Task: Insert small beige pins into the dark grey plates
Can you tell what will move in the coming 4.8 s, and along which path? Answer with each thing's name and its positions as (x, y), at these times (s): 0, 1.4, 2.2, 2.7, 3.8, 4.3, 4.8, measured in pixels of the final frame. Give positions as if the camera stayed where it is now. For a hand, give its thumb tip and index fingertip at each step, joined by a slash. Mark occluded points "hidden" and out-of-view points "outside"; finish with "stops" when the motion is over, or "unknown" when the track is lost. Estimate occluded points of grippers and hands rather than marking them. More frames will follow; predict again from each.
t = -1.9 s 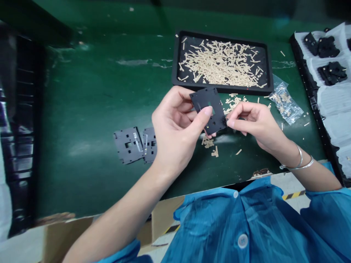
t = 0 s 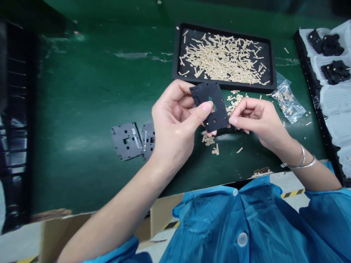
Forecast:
dark grey plate: (210, 107) (211, 104) (219, 108) (232, 105) (226, 117) (225, 117) (224, 122)
left hand: (216, 104)/(198, 99) (220, 103)/(198, 98) (224, 107)/(207, 103) (230, 121)/(224, 102) (237, 127)/(237, 106) (236, 126)/(236, 104) (227, 100)/(243, 108)
right hand: (226, 122)/(234, 122) (225, 116)/(233, 118) (232, 121)/(237, 126) (237, 108)/(246, 112) (233, 112)/(242, 117) (232, 110)/(238, 116) (230, 115)/(235, 123)

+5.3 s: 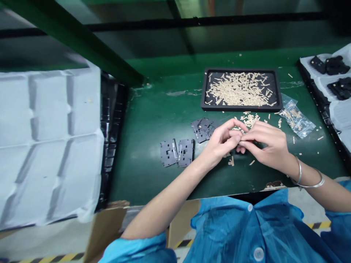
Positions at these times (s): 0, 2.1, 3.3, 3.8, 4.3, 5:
dark grey plate: (236, 146) hidden hidden hidden hidden (298, 46)
left hand: (247, 136)/(247, 133) (248, 131)/(246, 134) (246, 129)/(250, 129) (246, 131)/(250, 129) (247, 131)/(249, 129) (243, 129)/(242, 135)

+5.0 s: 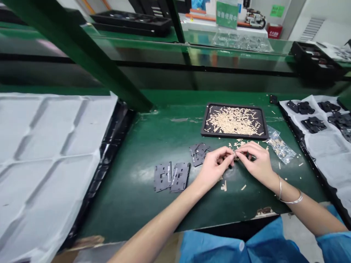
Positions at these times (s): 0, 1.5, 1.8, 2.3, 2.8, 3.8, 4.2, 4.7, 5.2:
left hand: (236, 155)/(235, 160) (237, 155)/(233, 159) (237, 153)/(234, 155) (233, 156)/(234, 162) (237, 154)/(232, 159) (240, 158)/(233, 156) (239, 156)/(231, 156) (241, 161)/(231, 159) (211, 148)/(202, 146)
right hand: (237, 152)/(235, 156) (246, 145)/(243, 149) (241, 150)/(237, 150) (236, 155)/(236, 159) (249, 144)/(243, 146) (234, 157)/(237, 157) (234, 156)/(237, 155) (232, 163)/(238, 161) (236, 156)/(242, 156)

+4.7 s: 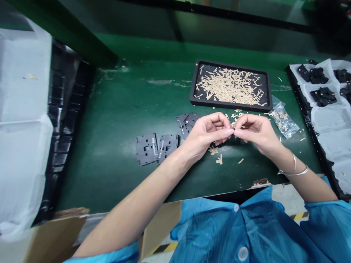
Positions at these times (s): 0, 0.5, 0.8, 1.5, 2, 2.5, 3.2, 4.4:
dark grey plate: (189, 122) (198, 125) (200, 127) (231, 136) (220, 120) (221, 119) (216, 120) (218, 125)
small black and beige insert: (234, 130) (236, 128) (237, 128) (240, 125) (234, 134) (233, 138) hidden hidden
left hand: (241, 134)/(228, 132) (203, 119)/(192, 116) (199, 131)/(204, 123) (235, 137)/(233, 134) (231, 122)/(221, 126) (228, 116)/(221, 120) (225, 115)/(219, 118) (227, 121)/(221, 121)
right hand: (229, 135)/(236, 134) (234, 128)/(240, 129) (235, 126)/(240, 128) (240, 125)/(245, 125) (233, 134)/(238, 132) (231, 139)/(237, 136) (236, 128)/(241, 133) (231, 133)/(237, 135)

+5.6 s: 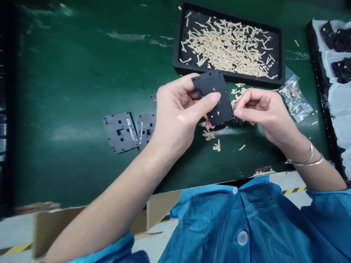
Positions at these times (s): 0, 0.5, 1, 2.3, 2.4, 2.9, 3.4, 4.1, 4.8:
dark grey plate: (214, 98) (214, 99) (213, 97) (213, 93) (214, 94) (218, 97) (216, 93) (233, 107) (226, 109)
left hand: (226, 96)/(220, 94) (228, 96)/(220, 93) (227, 94)/(220, 94) (225, 92)/(217, 91) (226, 93)/(219, 91) (230, 96)/(221, 98) (228, 92)/(217, 94) (241, 111)/(244, 100) (245, 120)/(239, 90)
right hand: (231, 113)/(240, 115) (230, 113)/(239, 115) (226, 112)/(237, 114) (228, 109)/(239, 112) (229, 110)/(239, 112) (233, 111)/(240, 113) (225, 124)/(235, 112) (239, 107)/(245, 105) (239, 100)/(246, 108)

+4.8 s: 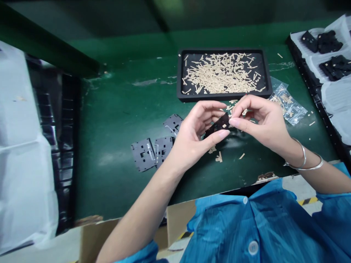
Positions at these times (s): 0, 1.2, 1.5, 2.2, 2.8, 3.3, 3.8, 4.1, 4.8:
dark grey plate: (218, 126) (225, 130) (217, 132) (215, 143) (213, 137) (224, 106) (237, 18) stops
left hand: (233, 134)/(226, 109) (239, 145)/(229, 107) (222, 131)/(232, 102) (226, 126)/(233, 115) (223, 115)/(235, 110) (206, 108)/(208, 91) (188, 98)/(187, 83) (198, 101)/(191, 89) (221, 120)/(224, 119)
right hand: (224, 120)/(233, 123) (231, 107)/(236, 110) (223, 124)/(226, 123) (222, 130)/(226, 141) (222, 124)/(230, 130) (233, 94)/(238, 99) (266, 48)/(261, 48) (235, 119)/(233, 121) (222, 142)/(229, 139)

